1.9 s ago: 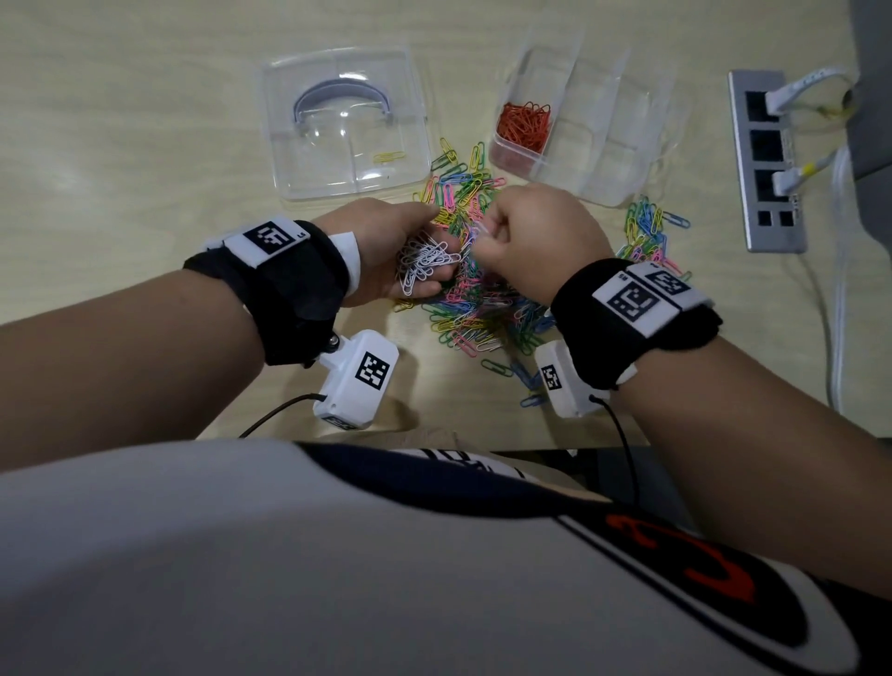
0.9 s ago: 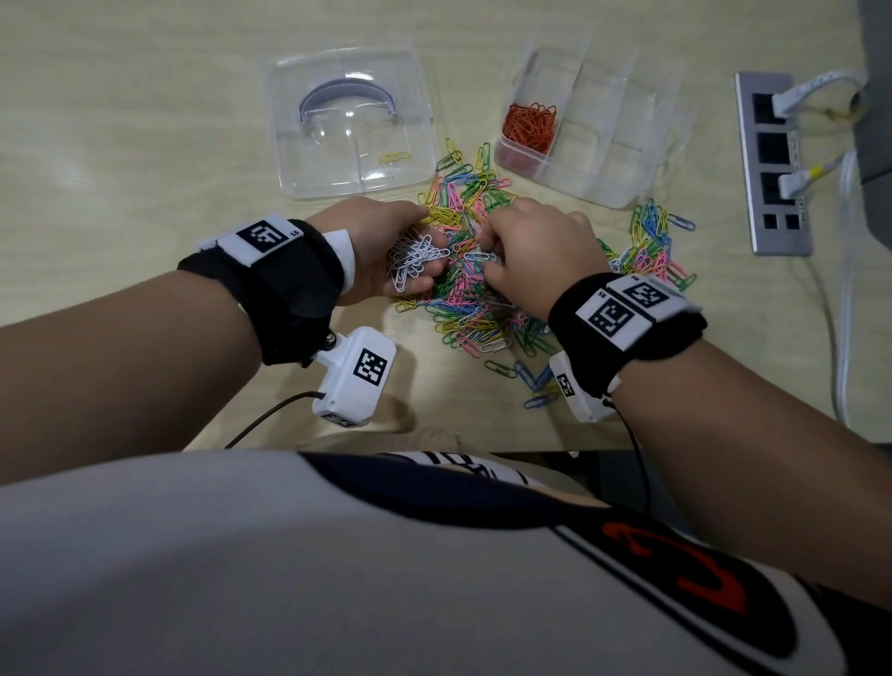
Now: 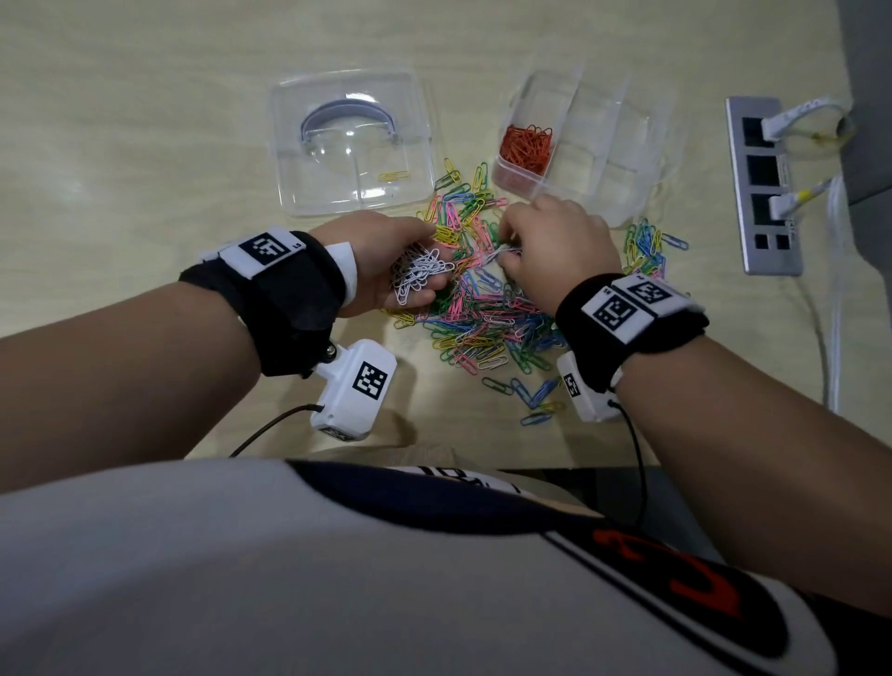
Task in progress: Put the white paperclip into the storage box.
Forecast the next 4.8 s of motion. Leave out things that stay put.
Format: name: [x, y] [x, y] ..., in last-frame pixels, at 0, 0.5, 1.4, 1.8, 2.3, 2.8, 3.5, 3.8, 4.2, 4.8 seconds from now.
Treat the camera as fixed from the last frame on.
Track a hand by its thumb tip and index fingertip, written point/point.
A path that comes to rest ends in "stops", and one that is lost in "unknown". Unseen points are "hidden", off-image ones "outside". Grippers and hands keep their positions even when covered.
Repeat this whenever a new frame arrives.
bunch of white paperclips: [420, 273] [422, 271] [428, 271] [418, 271] [414, 271] [433, 274] [419, 282] [418, 277] [397, 272] [394, 275]
left hand: [434, 228]/[451, 257] [434, 221]/[454, 254] [443, 216]/[455, 241] [431, 227]/[448, 253] [424, 222]/[446, 255] [442, 228]/[459, 254] [428, 234]/[448, 266] [428, 232]/[442, 260] [406, 226]/[421, 254] [408, 231]/[423, 257]
right hand: [498, 245]/[503, 228] [505, 226]/[501, 233] [450, 234]/[436, 230] [511, 239]/[486, 231] [476, 243]/[487, 239] [473, 231]/[467, 234] [478, 237]/[480, 244] [458, 232]/[452, 220] [474, 228]/[474, 231] [504, 230]/[503, 231]

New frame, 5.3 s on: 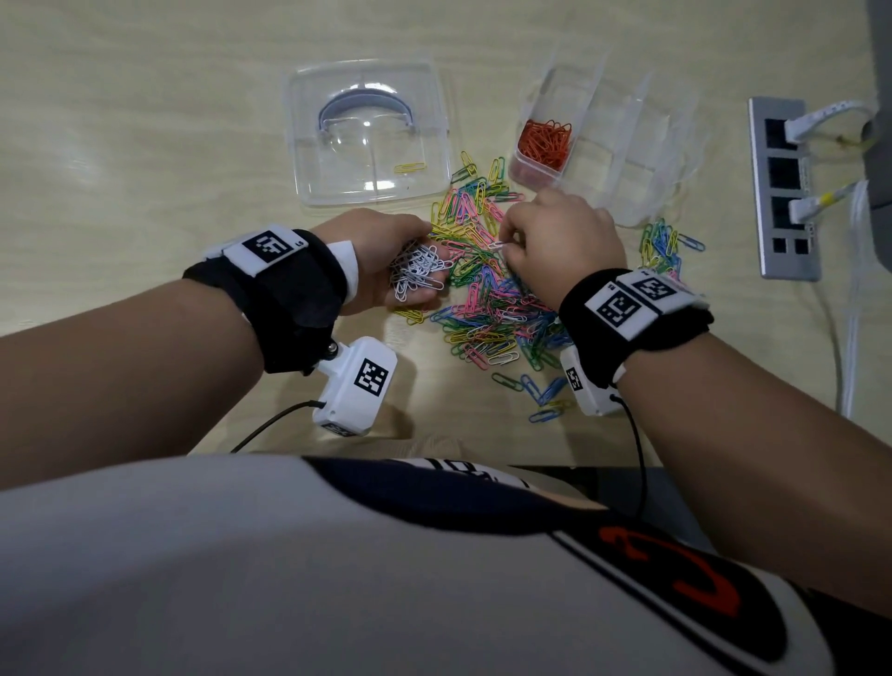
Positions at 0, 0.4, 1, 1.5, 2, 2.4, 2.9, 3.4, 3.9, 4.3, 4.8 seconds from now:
bunch of white paperclips: [418, 269] [439, 277] [435, 275] [439, 285] [452, 285] [442, 284] [446, 287] [435, 289] [431, 290] [436, 293] [443, 292]
left hand: [432, 225]/[446, 255] [456, 227]/[463, 251] [448, 233]/[462, 255] [454, 240]/[466, 265] [470, 236]/[476, 261] [455, 245]/[471, 273] [462, 246]/[476, 276] [451, 246]/[469, 279] [445, 249]/[463, 278] [449, 251]/[465, 279] [460, 249]/[471, 278]
right hand: [505, 235]/[503, 232] [457, 251]/[456, 253] [536, 252]/[537, 261] [506, 271]/[508, 265] [481, 255]/[477, 259] [507, 285]/[513, 284] [494, 281]/[495, 288] [533, 269]/[519, 263] [489, 294]/[494, 288] [506, 282]/[509, 291] [496, 266]/[497, 275]

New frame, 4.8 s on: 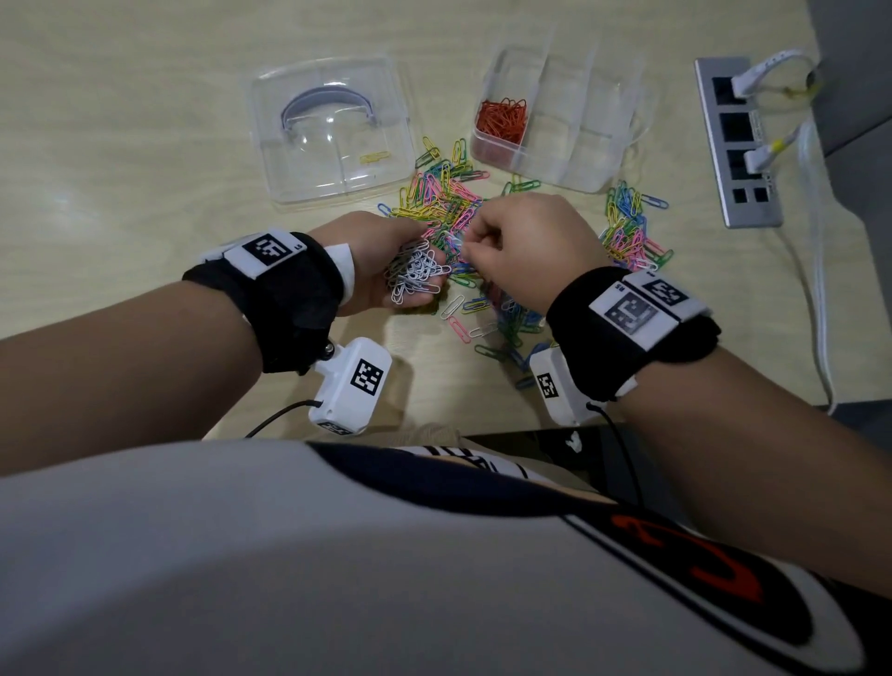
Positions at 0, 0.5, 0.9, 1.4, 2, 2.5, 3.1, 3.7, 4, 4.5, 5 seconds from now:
bunch of white paperclips: [417, 270] [416, 266] [417, 271] [410, 272] [400, 278] [420, 277] [410, 280] [368, 273] [367, 265] [371, 255] [397, 252]
white paperclip: hidden hidden hidden hidden hidden hidden [407, 355] [407, 355] [391, 339] [396, 353] hidden
left hand: [428, 226]/[442, 253] [428, 234]/[440, 252] [433, 238]/[445, 260] [423, 239]/[439, 262] [424, 234]/[427, 254] [436, 240]/[449, 259] [427, 244]/[441, 268] [381, 236]/[397, 254] [379, 231]/[395, 250] [384, 220]/[395, 234] [410, 217]/[422, 237]
right hand: [464, 238]/[467, 247] [455, 296]/[452, 290] [472, 288]/[478, 288] [452, 281]/[459, 263] [468, 256]/[467, 261] [454, 246]/[456, 249] [467, 284]/[469, 286] [385, 362]/[405, 322] [408, 329]/[414, 324] [413, 332]/[410, 329] [477, 249]/[479, 257]

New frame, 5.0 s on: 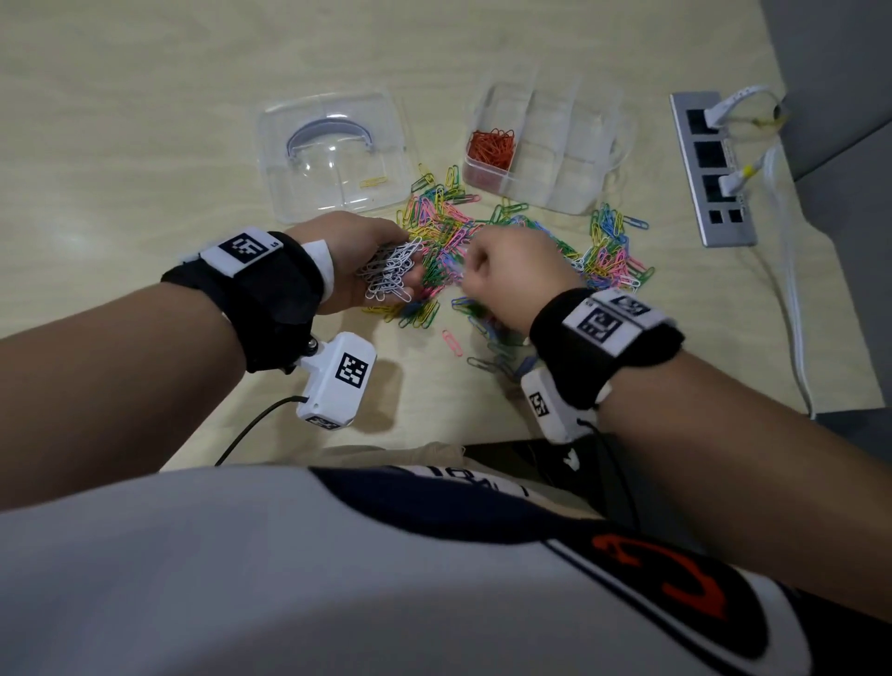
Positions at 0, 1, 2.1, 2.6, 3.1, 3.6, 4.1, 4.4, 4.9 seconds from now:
bunch of white paperclips: [393, 270] [443, 200] [507, 169] stops
left hand: [406, 238]/[416, 256] [451, 165]/[468, 180] [504, 137]/[509, 146] [467, 230]/[468, 230] [470, 225]/[471, 228] [462, 222]/[473, 226] [480, 234]/[484, 237] [471, 234]/[470, 239] [461, 229]/[467, 234]
right hand: [468, 267]/[471, 275] [520, 226]/[511, 214] [529, 245]/[531, 231] [486, 225]/[488, 220] [509, 176]/[507, 196] [503, 269]/[518, 256] [525, 227]/[518, 233] [493, 240]/[497, 242] [494, 240]/[493, 240]

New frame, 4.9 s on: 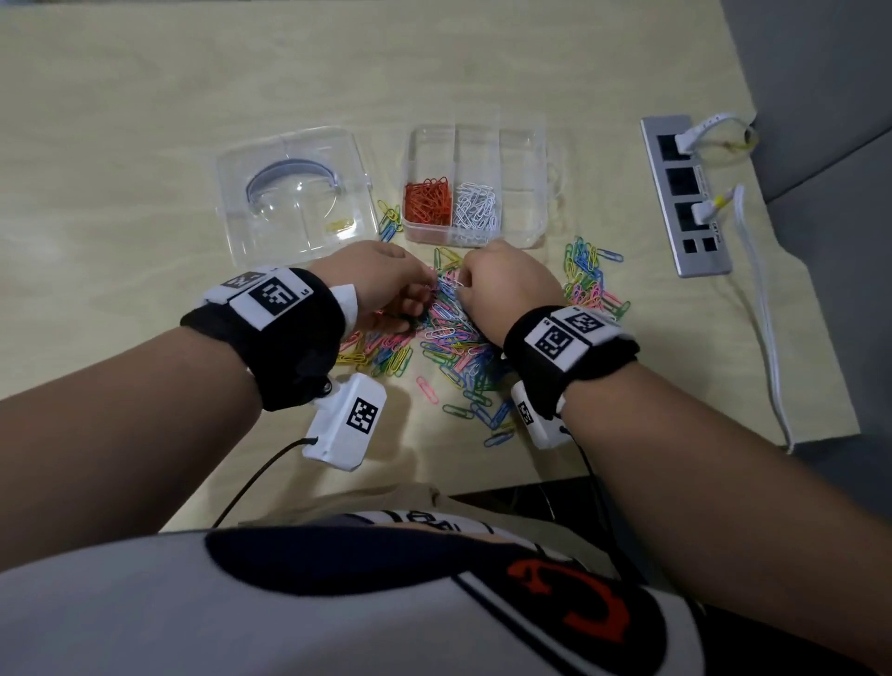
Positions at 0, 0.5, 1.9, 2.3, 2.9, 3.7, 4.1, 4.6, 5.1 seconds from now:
left hand: [430, 276]/[437, 281] [453, 277]/[461, 283] [425, 289]/[440, 292] [431, 286]/[446, 292] [433, 286]/[446, 294] stops
right hand: [466, 281]/[466, 278] [485, 255]/[476, 261] [486, 281]/[493, 282] [469, 290]/[479, 276] [511, 260]/[485, 259] [498, 254]/[494, 254] [478, 283]/[483, 273] [470, 255]/[475, 268] [483, 292]/[494, 297]

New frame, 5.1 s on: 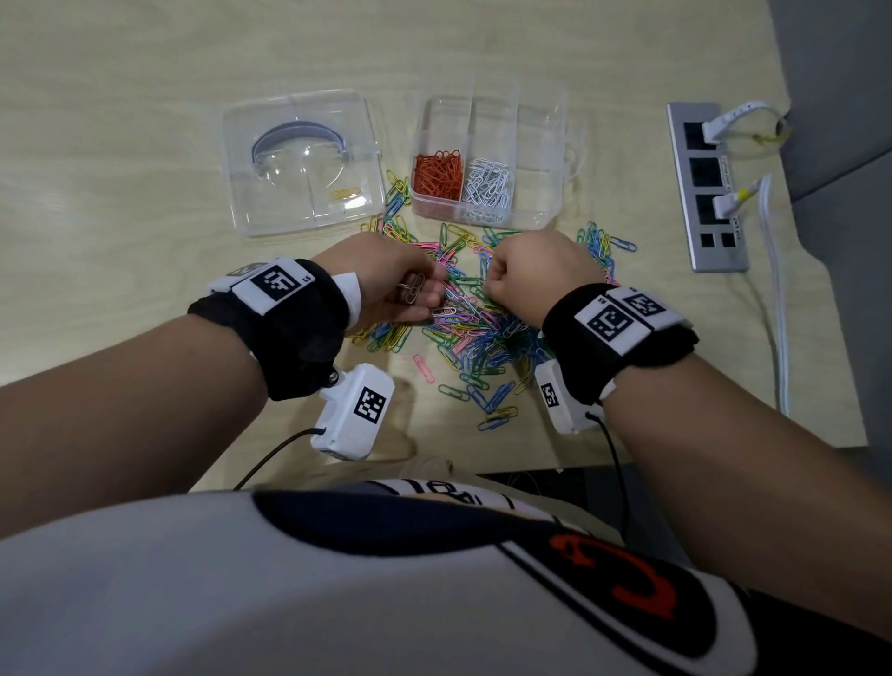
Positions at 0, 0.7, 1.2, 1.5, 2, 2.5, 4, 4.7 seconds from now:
small bunch of white paperclips: [410, 289] [421, 286] [431, 283] [434, 277] [424, 281] [416, 294] [389, 289] [391, 296]
left hand: [431, 264]/[445, 277] [442, 256]/[455, 274] [438, 271]/[454, 269] [435, 273]/[457, 260] [442, 232]/[448, 264] [420, 276]/[451, 270] [409, 252]/[419, 270] [411, 261]/[424, 281]
right hand: [489, 272]/[500, 279] [484, 242]/[481, 251] [514, 246]/[490, 250] [463, 272]/[439, 251] [446, 267]/[438, 260] [513, 257]/[505, 260] [456, 272]/[455, 280] [481, 272]/[472, 278]

